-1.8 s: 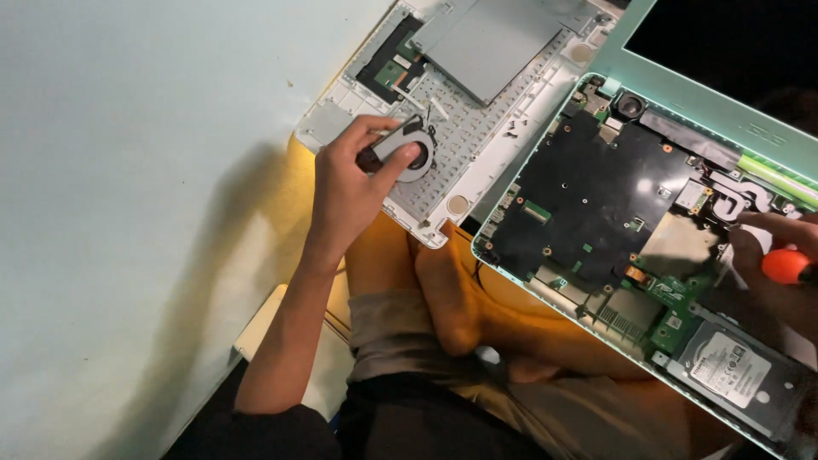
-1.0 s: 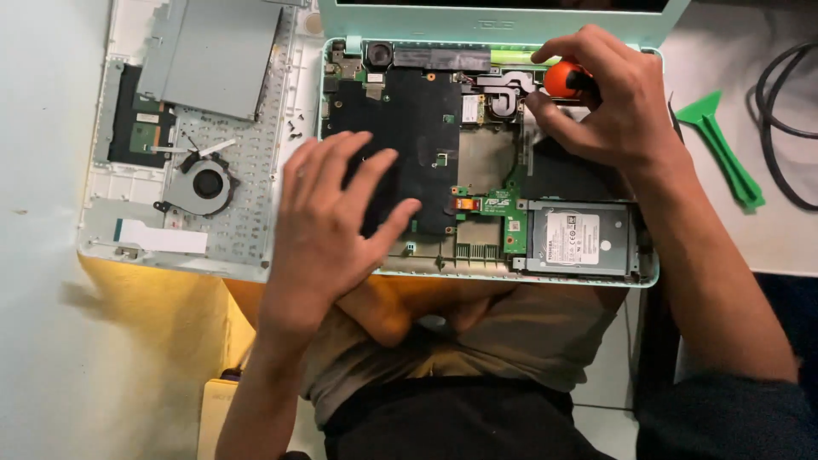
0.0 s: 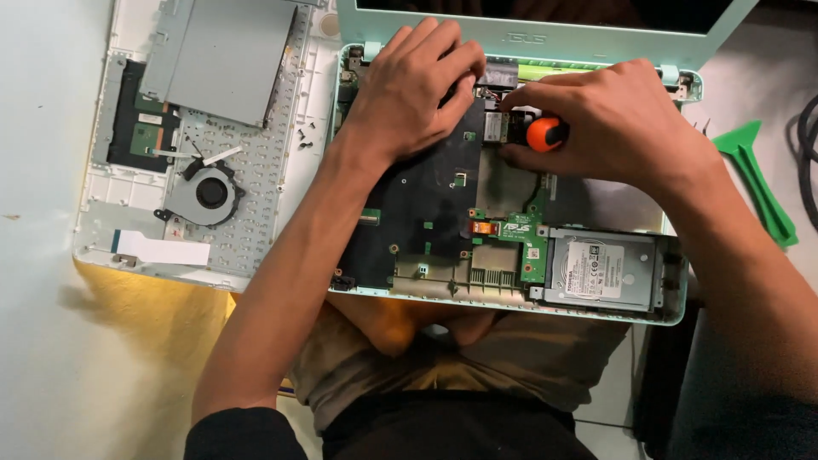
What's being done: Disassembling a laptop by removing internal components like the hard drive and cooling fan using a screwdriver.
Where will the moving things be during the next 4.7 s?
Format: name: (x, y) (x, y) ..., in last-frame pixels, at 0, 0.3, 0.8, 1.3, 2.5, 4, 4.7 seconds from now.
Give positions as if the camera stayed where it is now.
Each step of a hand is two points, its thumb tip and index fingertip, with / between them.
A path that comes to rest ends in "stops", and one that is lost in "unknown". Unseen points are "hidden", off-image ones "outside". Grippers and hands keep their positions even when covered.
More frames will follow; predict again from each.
orange and black screwdriver: (546, 134) (565, 139) (555, 125) (533, 132) (531, 125) (534, 137) (534, 134)
left hand: (467, 74)/(471, 68) (475, 91)/(477, 81) (480, 128)/(481, 124) (481, 134)/(463, 128) (473, 130)/(461, 127) (454, 115)/(472, 109) (455, 114)/(469, 111)
right hand: (514, 146)/(519, 104) (528, 142)/(522, 100) (533, 133)/(526, 111) (514, 134)/(531, 113) (517, 136)/(515, 99) (498, 145)/(498, 103) (500, 142)/(504, 105)

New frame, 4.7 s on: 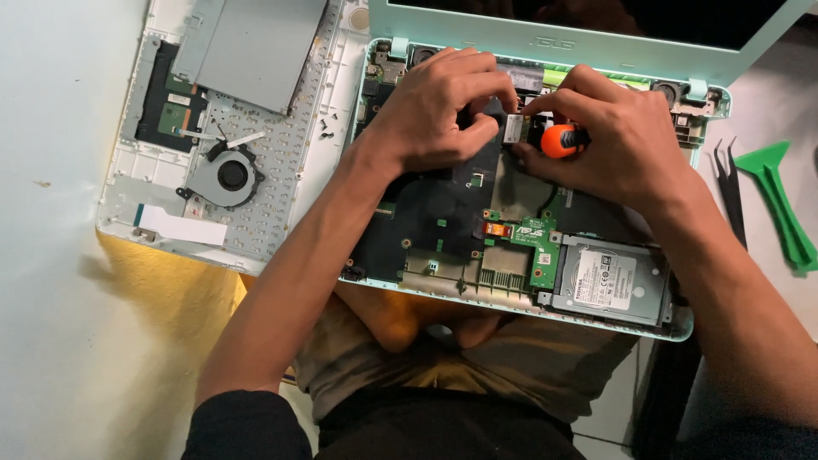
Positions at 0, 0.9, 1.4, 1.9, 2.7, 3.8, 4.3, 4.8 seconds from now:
orange and black screwdriver: (561, 141) (573, 138) (595, 136) (580, 123) (586, 107) (629, 69) (632, 67) (690, 39)
small wireless card: (516, 129) (529, 130) (534, 124) (430, 60) hidden (221, 63) stops
left hand: (486, 114)/(500, 113) (484, 115)/(500, 114) (517, 154)/(529, 100) (430, 78)/(412, 49) (302, 91)/(259, 55) (499, 95)/(509, 89) (499, 111)/(539, 73) (507, 117)/(507, 115)
right hand: (526, 146)/(533, 110) (534, 148)/(546, 112) (539, 147)/(546, 104) (534, 118)/(535, 61) (547, 106)/(548, 62) (602, 77)/(618, 55) (607, 75)/(622, 55) (659, 34)/(657, 30)

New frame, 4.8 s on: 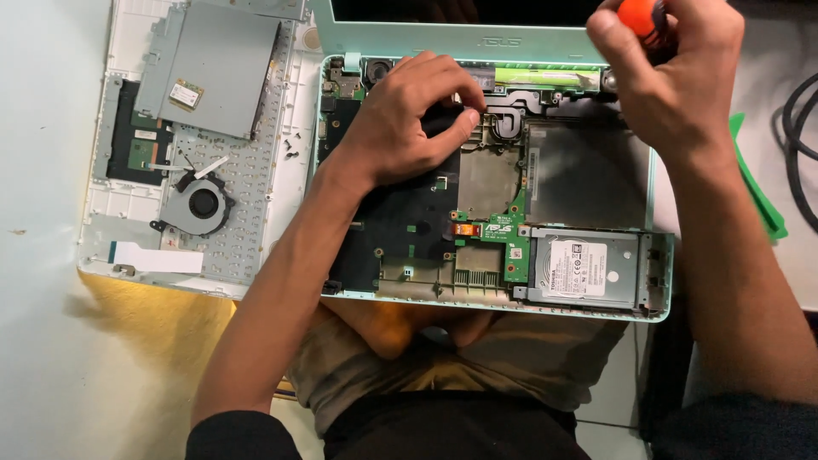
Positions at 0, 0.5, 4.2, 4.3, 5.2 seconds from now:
orange and black screwdriver: (644, 19) (689, 35) hidden hidden (602, 199)
left hand: (471, 116)/(471, 114) (434, 80)/(437, 74) (485, 294)/(523, 241) (491, 301)/(522, 243) (502, 307)/(517, 229)
right hand: (613, 17)/(612, 14) outside/(684, 7) unknown

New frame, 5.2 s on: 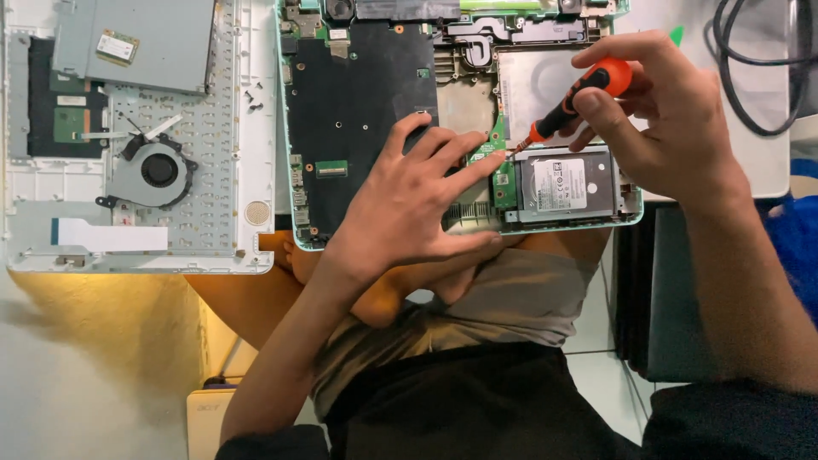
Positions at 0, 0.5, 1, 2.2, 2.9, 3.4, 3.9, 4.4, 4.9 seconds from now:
orange and black screwdriver: (578, 100) (573, 103) (564, 110) (535, 109) (525, 120) (531, 133) (543, 98) (559, 85) (548, 97)
left hand: (497, 234)/(499, 151) (494, 230)/(502, 147) (496, 230)/(501, 145) (497, 233)/(494, 137) (521, 176)/(510, 131) (488, 135)/(510, 136) (491, 131)/(504, 135) (489, 130)/(496, 131) (486, 121)/(491, 121)
right hand: (579, 101)/(587, 59) (572, 104)/(588, 58) (561, 124)/(577, 71) (521, 113)/(531, 92) (524, 123)/(542, 107) (510, 91)/(551, 81) (516, 104)/(560, 74) (525, 111)/(555, 69) (532, 130)/(546, 69)

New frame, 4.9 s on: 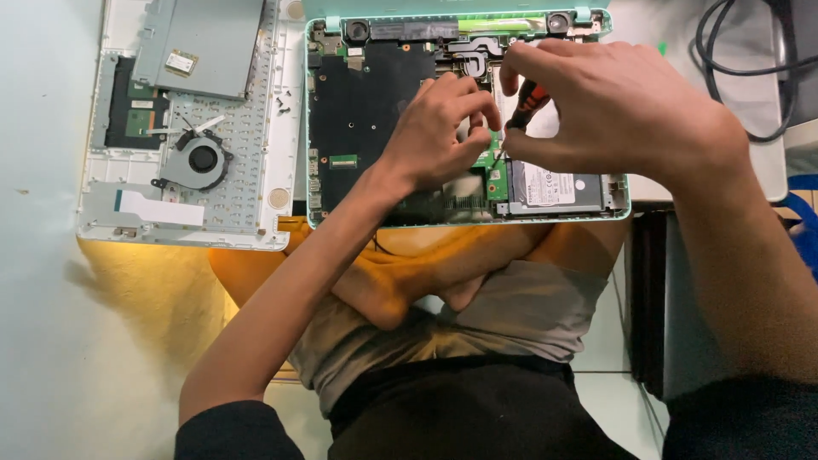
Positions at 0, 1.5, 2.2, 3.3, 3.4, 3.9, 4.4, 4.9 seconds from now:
orange and black screwdriver: (528, 105) (558, 93) (589, 64) (616, 182) (623, 182) (611, 184) (615, 176) (617, 180)
tiny black screw: hidden (495, 137) (269, 124) hidden hidden hidden hidden hidden
left hand: (480, 129)/(484, 130) (488, 143)/(485, 143) (262, 130)/(261, 124) (518, 222)/(509, 145) (518, 223)/(506, 143) (517, 226)/(501, 144) (514, 231)/(498, 145) (514, 232)/(497, 145)
right hand: (515, 132)/(525, 83) (535, 92)/(554, 70) (565, 90)/(566, 90) (592, 195)/(632, 193) (602, 195)/(637, 198) (599, 199)/(623, 187) (592, 194)/(626, 193) (602, 197)/(629, 189)

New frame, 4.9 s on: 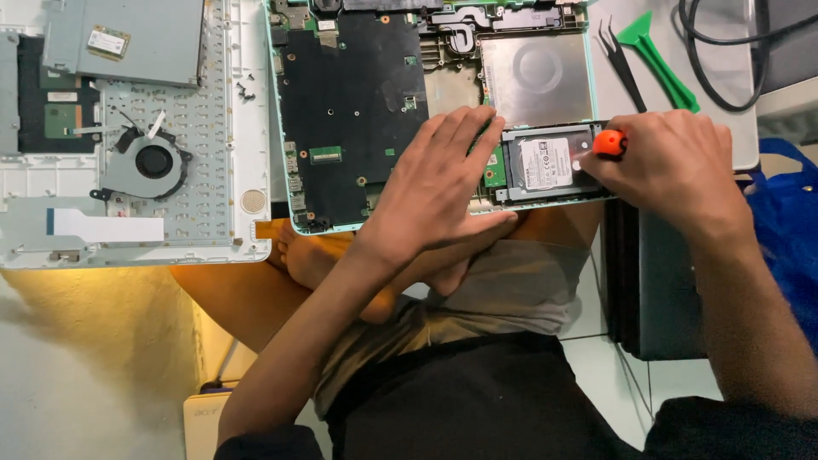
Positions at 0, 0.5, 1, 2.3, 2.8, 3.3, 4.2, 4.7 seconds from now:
orange and black screwdriver: (608, 143) (621, 143) (544, 144) (631, 106) (531, 6) (482, 67) (471, 106) (503, 23)
hard drive in metal caddy: (553, 164) (562, 160) (549, 175) (561, 145) (334, 95) outside outside outside
left hand: (515, 209)/(495, 115) (515, 208)/(497, 113) (516, 208)/(498, 96) (522, 209)/(500, 98) (321, 127)/(325, 106) outside (154, 6)/outside (369, 119)/(358, 83)
right hand: (594, 162)/(621, 152) (604, 162)/(631, 154) (530, 151)/(523, 122) (584, 133)/(582, 103) (476, 18)/outside (447, 62)/(451, 52) (443, 103)/(447, 102) (490, 51)/(476, 14)

